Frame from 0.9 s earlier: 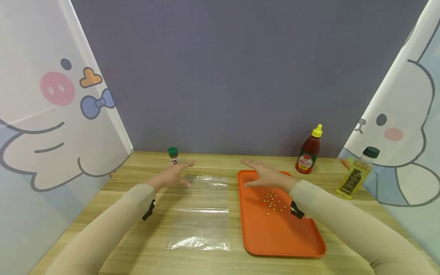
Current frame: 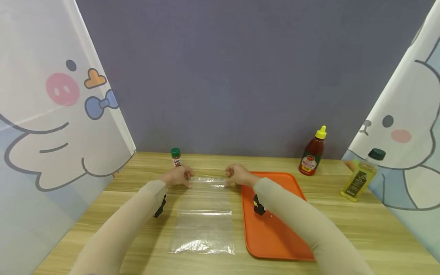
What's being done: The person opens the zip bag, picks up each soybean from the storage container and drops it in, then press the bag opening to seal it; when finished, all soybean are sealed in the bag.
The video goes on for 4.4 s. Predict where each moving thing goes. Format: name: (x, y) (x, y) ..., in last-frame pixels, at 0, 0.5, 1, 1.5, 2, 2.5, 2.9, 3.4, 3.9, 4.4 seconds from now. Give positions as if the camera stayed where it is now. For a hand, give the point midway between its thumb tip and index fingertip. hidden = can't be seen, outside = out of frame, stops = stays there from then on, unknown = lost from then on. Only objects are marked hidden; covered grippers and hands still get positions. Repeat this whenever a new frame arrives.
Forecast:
clear plastic zip bag: (206, 215) (204, 216) (205, 209) (212, 197) (215, 190) (217, 195) (216, 196) (215, 200) stops
left hand: (191, 184) (189, 186) (191, 177) (194, 166) (195, 160) (198, 170) (200, 167) (212, 178) stops
right hand: (224, 179) (224, 186) (224, 177) (229, 163) (231, 161) (226, 169) (222, 175) (218, 180) stops

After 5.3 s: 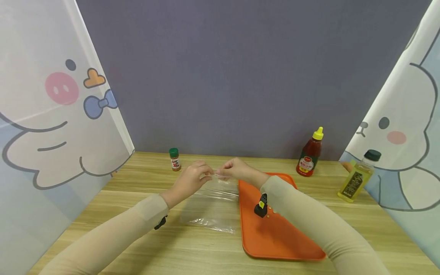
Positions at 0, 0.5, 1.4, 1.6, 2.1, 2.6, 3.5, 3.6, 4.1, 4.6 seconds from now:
clear plastic zip bag: (212, 201) (211, 201) (210, 204) (211, 205) (212, 200) (212, 195) stops
left hand: (210, 179) (212, 178) (213, 179) (214, 179) (215, 187) (220, 197) (217, 197) (217, 195) (210, 183) (210, 181)
right hand: (215, 176) (215, 178) (216, 179) (216, 177) (216, 175) (218, 170) (221, 167) (220, 167) (222, 178) (225, 175)

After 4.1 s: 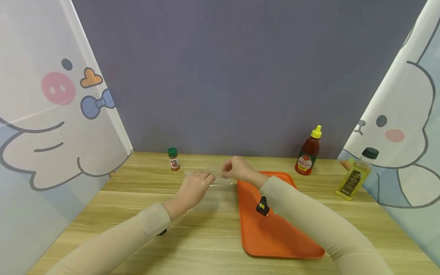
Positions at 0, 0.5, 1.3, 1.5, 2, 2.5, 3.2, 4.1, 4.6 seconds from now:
yellow soybean: hidden hidden hidden hidden hidden hidden (271, 192) (271, 192) (266, 179)
right hand: (221, 177) (224, 174) (226, 175) (226, 176) (226, 182) (235, 177) (272, 190) (274, 196) (268, 182)

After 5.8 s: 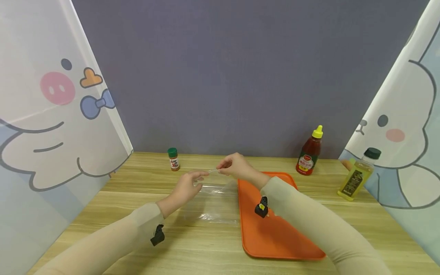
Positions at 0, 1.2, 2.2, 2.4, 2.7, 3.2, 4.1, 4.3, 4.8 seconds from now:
yellow soybean: (269, 192) (269, 192) (269, 191) (269, 192) (267, 190) (256, 172) (217, 166) (214, 168) hidden
right hand: (217, 173) (262, 182) (271, 197) (270, 197) (269, 193) (257, 175) (216, 170) (213, 172) (218, 170)

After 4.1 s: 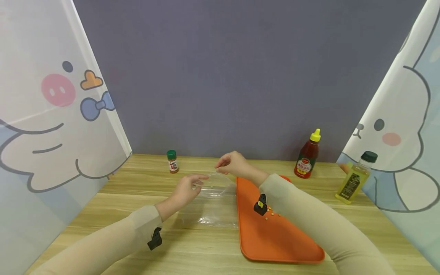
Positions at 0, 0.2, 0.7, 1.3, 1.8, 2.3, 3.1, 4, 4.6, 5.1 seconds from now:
yellow soybean: (274, 200) (274, 200) (274, 200) (274, 200) (274, 200) (274, 200) (274, 199) (256, 171) (232, 168) (218, 171)
right hand: (215, 172) (212, 174) (217, 172) (250, 175) (270, 189) (276, 204) (276, 203) (256, 174) (231, 170) (217, 174)

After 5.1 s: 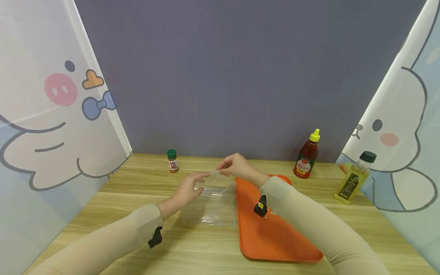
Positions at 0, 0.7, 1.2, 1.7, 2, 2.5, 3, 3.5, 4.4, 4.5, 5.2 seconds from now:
yellow soybean: (277, 205) (277, 205) (277, 205) (277, 205) (277, 205) (278, 204) (272, 190) (252, 176) (216, 174) (216, 174) hidden
right hand: (217, 173) (239, 173) (261, 182) (277, 201) (279, 208) (278, 209) (273, 194) (252, 181) (215, 179) (215, 179) (250, 179)

